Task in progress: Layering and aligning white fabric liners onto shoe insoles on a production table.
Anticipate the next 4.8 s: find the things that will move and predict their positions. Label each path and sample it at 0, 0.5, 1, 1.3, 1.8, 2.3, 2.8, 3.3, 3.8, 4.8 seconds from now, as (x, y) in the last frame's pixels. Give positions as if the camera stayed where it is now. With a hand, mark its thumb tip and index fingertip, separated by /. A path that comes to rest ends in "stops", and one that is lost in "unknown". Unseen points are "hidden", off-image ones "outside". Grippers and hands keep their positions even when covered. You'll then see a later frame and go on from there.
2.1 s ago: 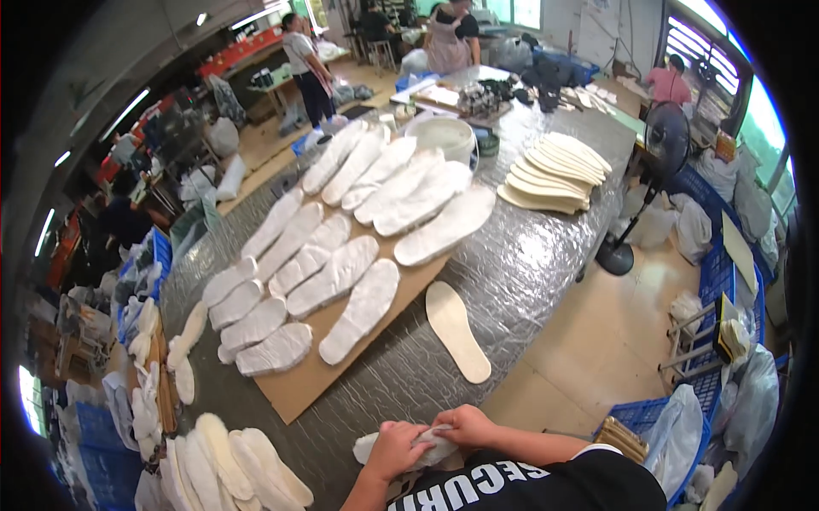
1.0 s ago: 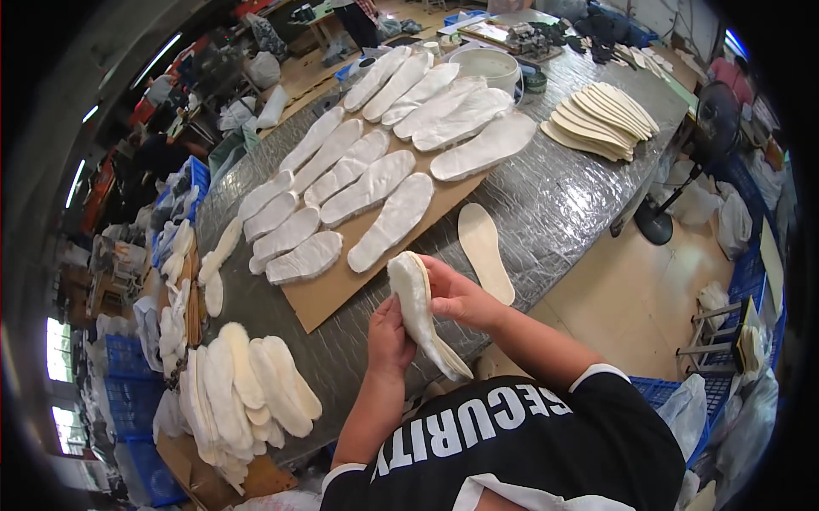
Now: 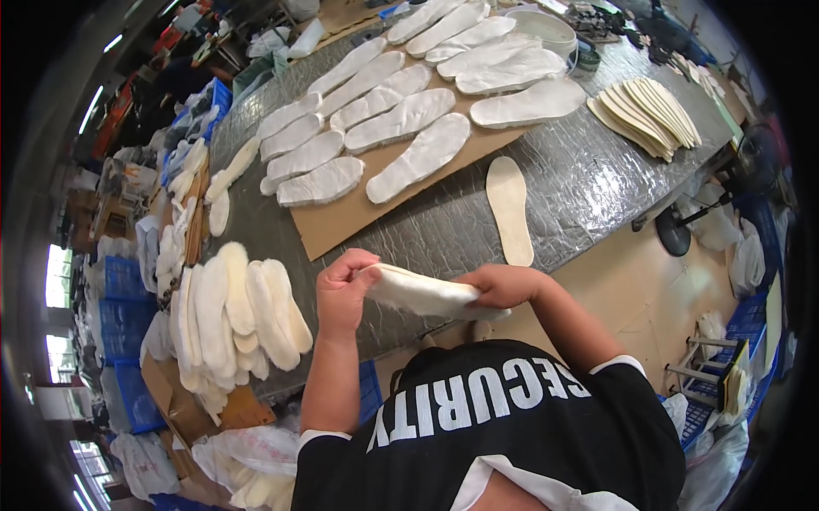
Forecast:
fleece-lined cream insole: (433, 293) (426, 278) (365, 298) (184, 306) (185, 313) stops
flat cream insole: (509, 211) (509, 211) (504, 202) (513, 203) (471, 251) (430, 280) (436, 281) stops
white fleece liner: (418, 157) (418, 157) (418, 157) (418, 157) (418, 157) (422, 154) (433, 161) (418, 232) (415, 269) (404, 254)
left hand: (383, 275)/(377, 271) (413, 308)/(399, 271) (343, 327)/(338, 296) (191, 353)/(167, 333) (389, 293)/(382, 274) (390, 203)/(375, 181) (401, 200)/(393, 192) (370, 259)/(393, 266) (371, 308)/(379, 304) (356, 303)/(369, 279)
right hand: (469, 323)/(438, 298) (433, 288)/(421, 252) (501, 259)/(507, 227) (518, 258)/(536, 219) (456, 280)/(462, 275) (474, 257)/(474, 255) (453, 200)/(443, 207) (448, 190)/(431, 192) (457, 238)/(453, 235) (458, 231)/(460, 225)

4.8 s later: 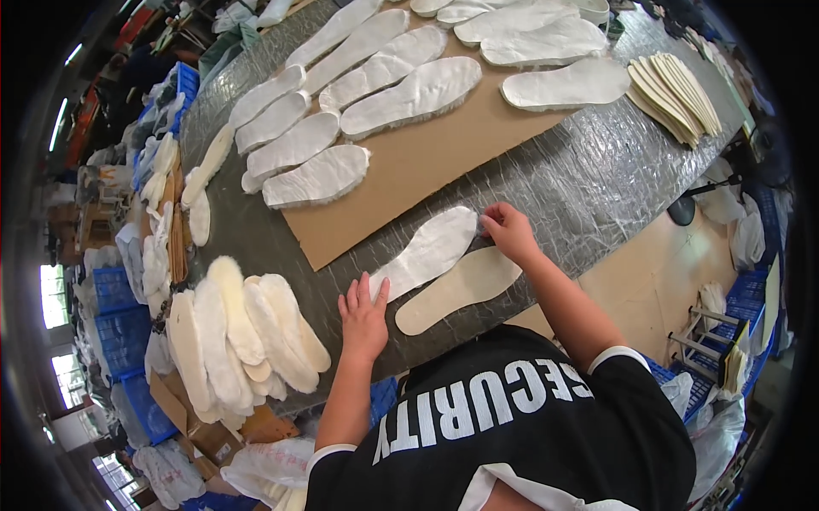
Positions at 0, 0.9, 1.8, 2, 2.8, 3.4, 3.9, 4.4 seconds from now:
flat cream insole: (461, 289) (474, 288) (461, 285) (456, 272) (469, 237) (454, 236) (458, 236) (459, 226)
white fleece liner: (424, 253) (438, 251) (446, 238) (446, 238) (474, 232) (463, 252) stops
left hand: (373, 310)/(384, 283) (453, 326)/(446, 304) (440, 327)/(424, 285) (438, 316)/(423, 285) (441, 274)/(438, 246) (424, 279)/(424, 249) (429, 279)/(428, 248) (435, 273)/(435, 241)
right hand: (482, 223)/(483, 215) (497, 222)/(494, 220) (488, 275)/(486, 278) (493, 263)/(481, 260) (505, 234)/(491, 229) (488, 222)/(484, 230) (493, 220)/(490, 220) (498, 227)/(493, 224)

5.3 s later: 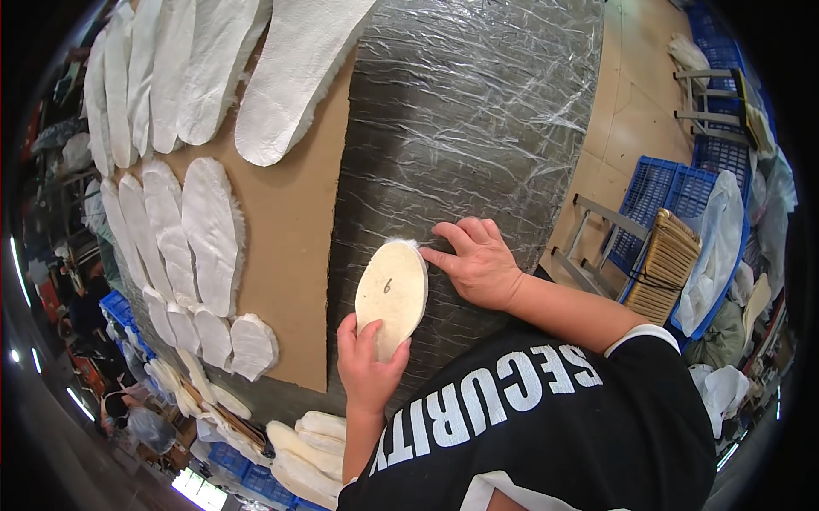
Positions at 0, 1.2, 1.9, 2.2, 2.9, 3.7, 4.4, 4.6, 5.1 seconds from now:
flat cream insole: (390, 296) (394, 291) (399, 320) (399, 317) (396, 318) (385, 324) (384, 324) (386, 321) (389, 314)
white fleece liner: (404, 245) (399, 243) (398, 300) (398, 300) (398, 300) (398, 300) (388, 301) (387, 302) (381, 306)
left hand: (402, 345)/(377, 325) (411, 336)/(383, 315) (392, 354)/(371, 340) (380, 341)/(371, 339) (377, 353)/(366, 346) (370, 344)/(367, 345) (379, 346)/(383, 342) (379, 347)/(383, 344) (376, 350)/(379, 349)
right hand: (450, 268)/(426, 252) (449, 265)/(429, 249) (452, 307)/(389, 282) (452, 308)/(390, 281) (438, 321)/(377, 305) (400, 338)/(358, 323) (374, 329)/(367, 326) (375, 325)/(368, 322) (376, 320)/(369, 317)

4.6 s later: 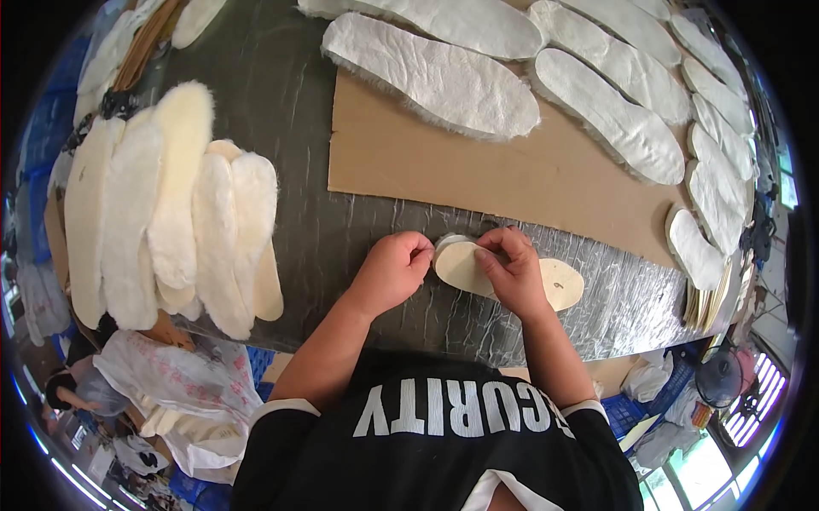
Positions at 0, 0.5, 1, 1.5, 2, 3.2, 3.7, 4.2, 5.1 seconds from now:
flat cream insole: (502, 275) (504, 275) (500, 274) (484, 288) (470, 275) (466, 324) (456, 319) (465, 348) (457, 348)
white fleece liner: (453, 241) (454, 239) (456, 235) hidden hidden (460, 330) (453, 328) (456, 352) (445, 352)
left hand: (427, 256)/(427, 258) (433, 258)/(432, 261) (431, 252)/(432, 253) (441, 259)/(435, 258) (402, 270)/(380, 234) (439, 335)/(433, 311) (422, 327)/(423, 322) (425, 352)/(434, 350) (430, 344)/(431, 339)
right hand: (478, 256)/(482, 249) (479, 255)/(481, 246) (479, 251)/(483, 248) (463, 267)/(466, 265) (467, 280)/(478, 256) (466, 328)/(470, 314) (455, 324)/(457, 306) (448, 336)/(448, 334) (442, 335)/(441, 334)

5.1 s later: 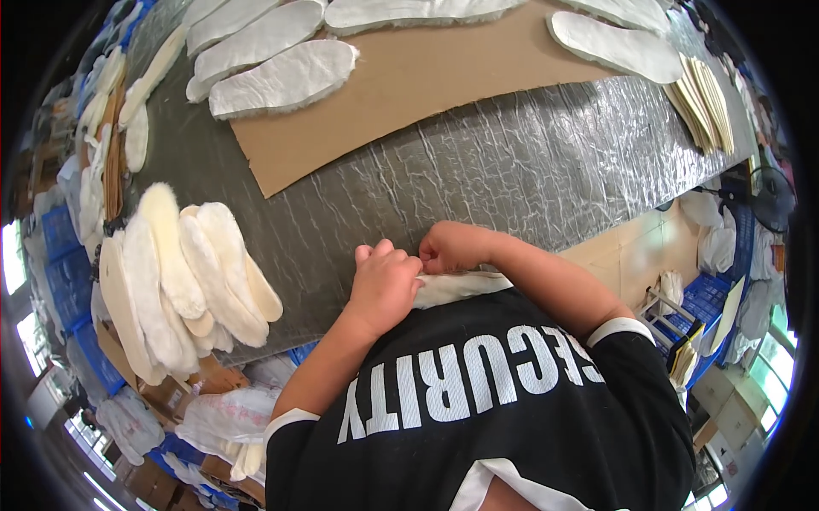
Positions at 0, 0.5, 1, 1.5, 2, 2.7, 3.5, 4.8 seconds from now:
flat cream insole: (448, 276) (445, 276) (443, 274) (445, 280) (447, 283) (442, 277) (430, 286) (424, 305)
white fleece liner: (450, 289) (449, 289) (450, 289) (453, 291) (455, 291) (445, 296) (432, 305) (431, 314)
left hand: (417, 282)/(415, 277) (415, 290)/(418, 287) (413, 289)/(412, 284) (433, 295)/(427, 287) (437, 305)/(435, 305) (422, 285)/(416, 271) (408, 288)/(401, 266) (397, 317)/(395, 313)
right hand: (429, 271)/(430, 271) (426, 271)/(429, 268) (435, 272)/(434, 272) (447, 279)/(446, 274) (442, 274)/(439, 272) (451, 288)/(435, 275) (449, 300)/(437, 290) (417, 306)/(419, 305)

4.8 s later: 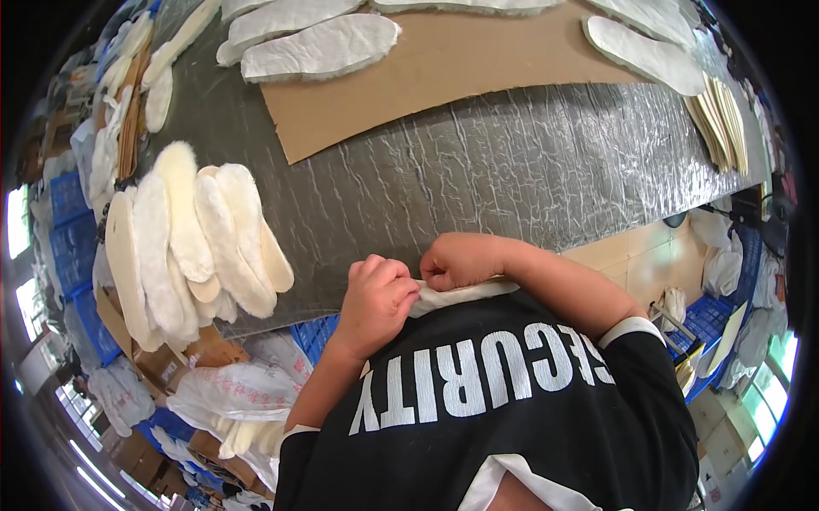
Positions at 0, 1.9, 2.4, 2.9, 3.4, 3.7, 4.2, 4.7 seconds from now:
flat cream insole: (442, 286) (430, 257) (443, 257) (456, 263) (440, 263) (426, 263) (427, 263) hidden
white fleece liner: (448, 296) (441, 281) (453, 273) (460, 275) (452, 277) (444, 281) (447, 282) (411, 232)
left hand: (413, 296)/(412, 291) (395, 275)/(395, 261) (407, 275)/(409, 272) (412, 288)/(411, 289) (401, 267)/(400, 261) (395, 279)/(390, 255) (412, 274)/(405, 266) (371, 253)/(345, 221)
right hand: (435, 287)/(436, 287) (452, 267)/(437, 257) (424, 262)/(423, 261) (425, 271)/(421, 270) (432, 272)/(424, 266) (437, 268)/(422, 264) (435, 274)/(421, 266) (440, 222)/(434, 181)

